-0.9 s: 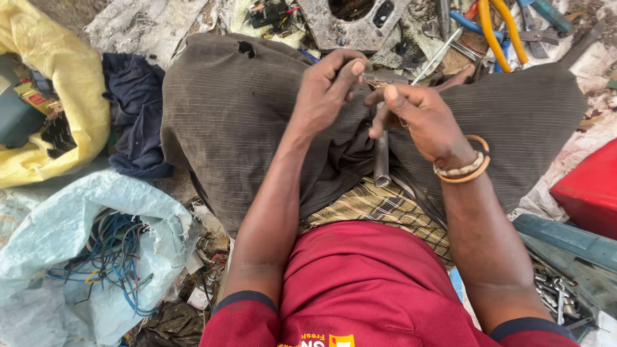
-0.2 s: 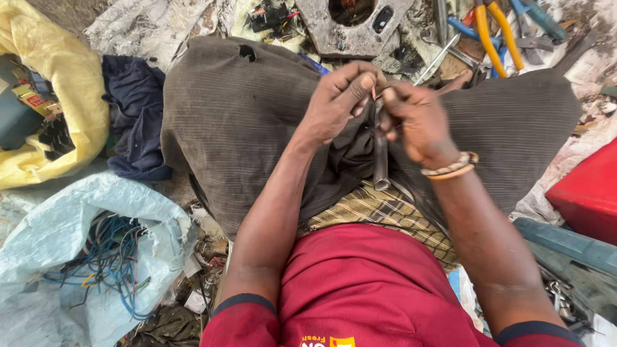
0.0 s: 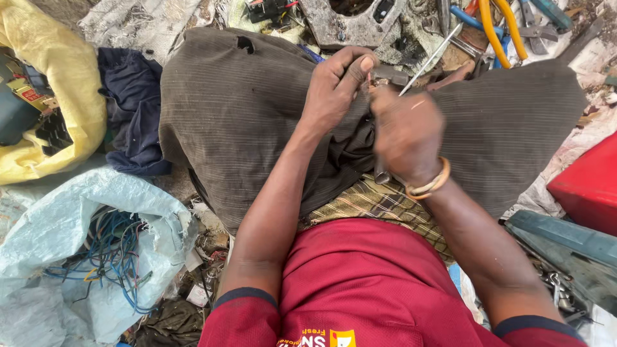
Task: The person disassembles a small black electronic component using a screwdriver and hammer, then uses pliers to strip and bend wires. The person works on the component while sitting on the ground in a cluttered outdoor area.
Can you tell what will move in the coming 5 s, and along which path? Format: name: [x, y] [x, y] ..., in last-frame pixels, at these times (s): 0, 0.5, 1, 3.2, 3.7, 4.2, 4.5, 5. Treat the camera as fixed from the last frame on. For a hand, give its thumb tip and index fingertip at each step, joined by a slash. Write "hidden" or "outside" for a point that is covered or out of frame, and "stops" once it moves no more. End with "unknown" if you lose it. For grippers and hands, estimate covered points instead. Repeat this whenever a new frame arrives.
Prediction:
small electronic component with metal contacts: [377, 85] [378, 84] [376, 86] [362, 97] [361, 90] [392, 50] [381, 54] [313, 38]
short thin copper wire: [368, 80] [361, 76] [346, 62] hidden hidden hidden hidden hidden
left hand: [368, 60]/[374, 61] [359, 61]/[367, 61] [357, 62]/[354, 56] outside outside [393, 55]/[398, 34] [385, 58]/[384, 37] [310, 41]/[313, 26]
right hand: [382, 96]/[380, 84] [377, 98]/[369, 96] [381, 92]/[376, 87] [362, 93]/[362, 82] [359, 83]/[361, 74] [406, 51]/[401, 35] [395, 55]/[396, 45] outside

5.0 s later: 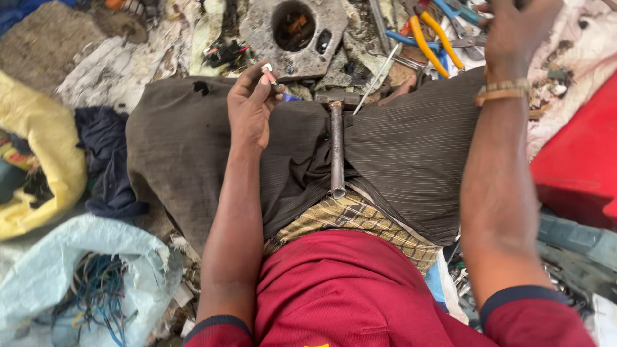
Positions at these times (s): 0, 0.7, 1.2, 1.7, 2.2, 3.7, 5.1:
orange-handled pliers: [427, 29] [431, 13] [353, 71] [339, 87] [339, 88] [332, 96] [322, 111]
small electronic component with metal contacts: [269, 74] [277, 64] [304, 12] [281, 36] [297, 41] [292, 53] [290, 61]
left hand: [266, 78]/[268, 64] [278, 69]/[272, 54] [305, 25]/[305, 12] [285, 50]/[282, 30] [305, 57]/[293, 39] [285, 62]/[290, 43] [272, 59]/[287, 45]
right hand: outside [411, 39]/[424, 12] [345, 76]/[335, 77] [341, 107]/[330, 88] [334, 111]/[330, 64] [331, 109]/[330, 90] [318, 121]/[316, 115]

